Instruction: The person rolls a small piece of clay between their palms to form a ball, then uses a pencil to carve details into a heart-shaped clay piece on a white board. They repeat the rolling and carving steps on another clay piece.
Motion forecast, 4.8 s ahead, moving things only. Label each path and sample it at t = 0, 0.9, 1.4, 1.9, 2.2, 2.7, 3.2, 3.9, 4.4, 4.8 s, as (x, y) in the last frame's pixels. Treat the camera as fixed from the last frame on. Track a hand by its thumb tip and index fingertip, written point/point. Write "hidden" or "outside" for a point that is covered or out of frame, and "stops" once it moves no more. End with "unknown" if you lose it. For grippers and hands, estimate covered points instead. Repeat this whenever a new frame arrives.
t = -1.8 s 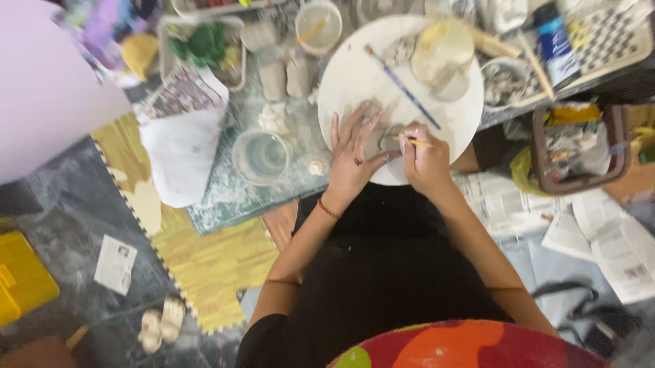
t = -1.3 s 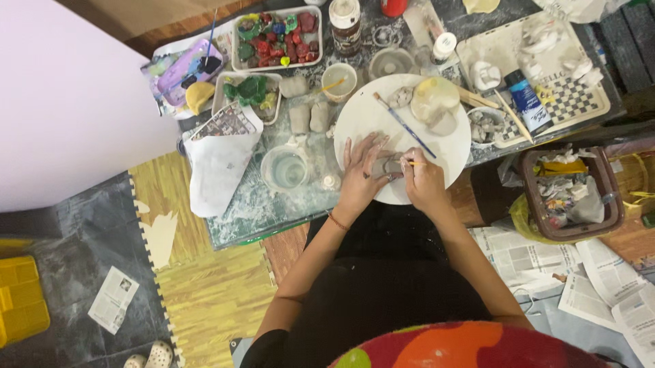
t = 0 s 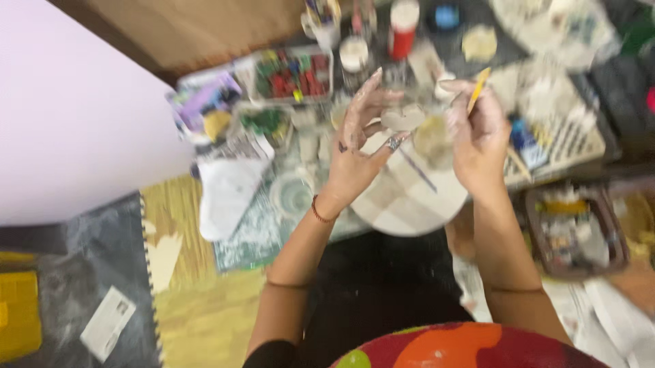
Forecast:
grey heart-shaped clay piece: (403, 118) outside outside (333, 3) (200, 59) (194, 60) (285, 169) (307, 219) (320, 211) (324, 214)
yellow pencil-like sculpting tool: (477, 92) outside outside (577, 17) (299, 33) (285, 54) (455, 47) (452, 207) (469, 180) (478, 240)
left hand: (406, 139)/(379, 77) outside outside (333, 47)/outside (215, 74)/(203, 48) (209, 76)/(194, 50) (303, 187)/(284, 159) (332, 227)/(314, 207) (339, 219)/(321, 201) (344, 221)/(329, 202)
right hand: (453, 109)/(449, 94) outside outside outside/(595, 0) (315, 36)/(317, 32) (263, 109)/(267, 90) (453, 50)/(458, 27) (433, 194)/(483, 193) (472, 157)/(502, 164) (473, 219)/(517, 220)

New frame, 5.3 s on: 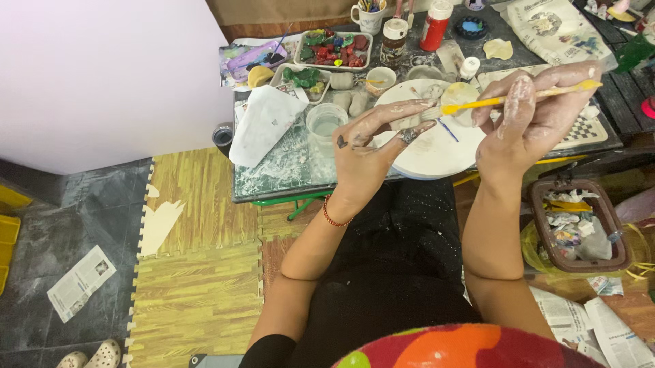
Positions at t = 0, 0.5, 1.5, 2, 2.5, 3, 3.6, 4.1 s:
yellow pencil-like sculpting tool: (522, 97) (522, 98) (523, 108) (507, 120) (486, 130) (495, 135) (482, 129) (498, 136)
left hand: (418, 131)/(419, 106) (416, 131)/(419, 109) (424, 129)/(424, 100) (424, 128)/(425, 102) (415, 121)/(420, 99) (413, 121)/(415, 94) stops
right hand: (523, 81)/(536, 88) (525, 80)/(537, 88) (532, 99)/(574, 79) (518, 117)/(548, 110) (501, 132)/(532, 121) (503, 123)/(514, 132) (499, 122)/(511, 131) (510, 130)/(546, 115)

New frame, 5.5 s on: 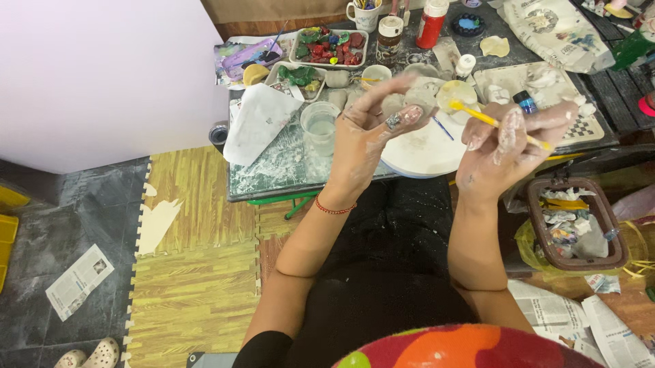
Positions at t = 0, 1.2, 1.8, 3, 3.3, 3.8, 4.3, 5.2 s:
grey heart-shaped clay piece: (411, 102) (402, 111) (385, 109) (360, 104) (365, 106) (420, 141) (419, 137) (417, 132)
yellow pencil-like sculpting tool: (501, 126) (453, 136) (423, 119) (402, 123) (408, 118) (425, 122) (434, 124) (434, 124)
left hand: (413, 116)/(412, 82) (398, 117)/(400, 91) (379, 113)/(379, 85) (364, 110)/(361, 81) (370, 106)/(366, 77) (429, 138)/(426, 132) (431, 118)/(425, 102) (402, 90)/(384, 44)
right hand: (509, 114)/(529, 109) (458, 131)/(459, 125) (433, 121)/(430, 115) (413, 124)/(413, 117) (421, 123)/(420, 117) (436, 138)/(438, 135) (436, 123)/(443, 99) (416, 80)/(437, 47)

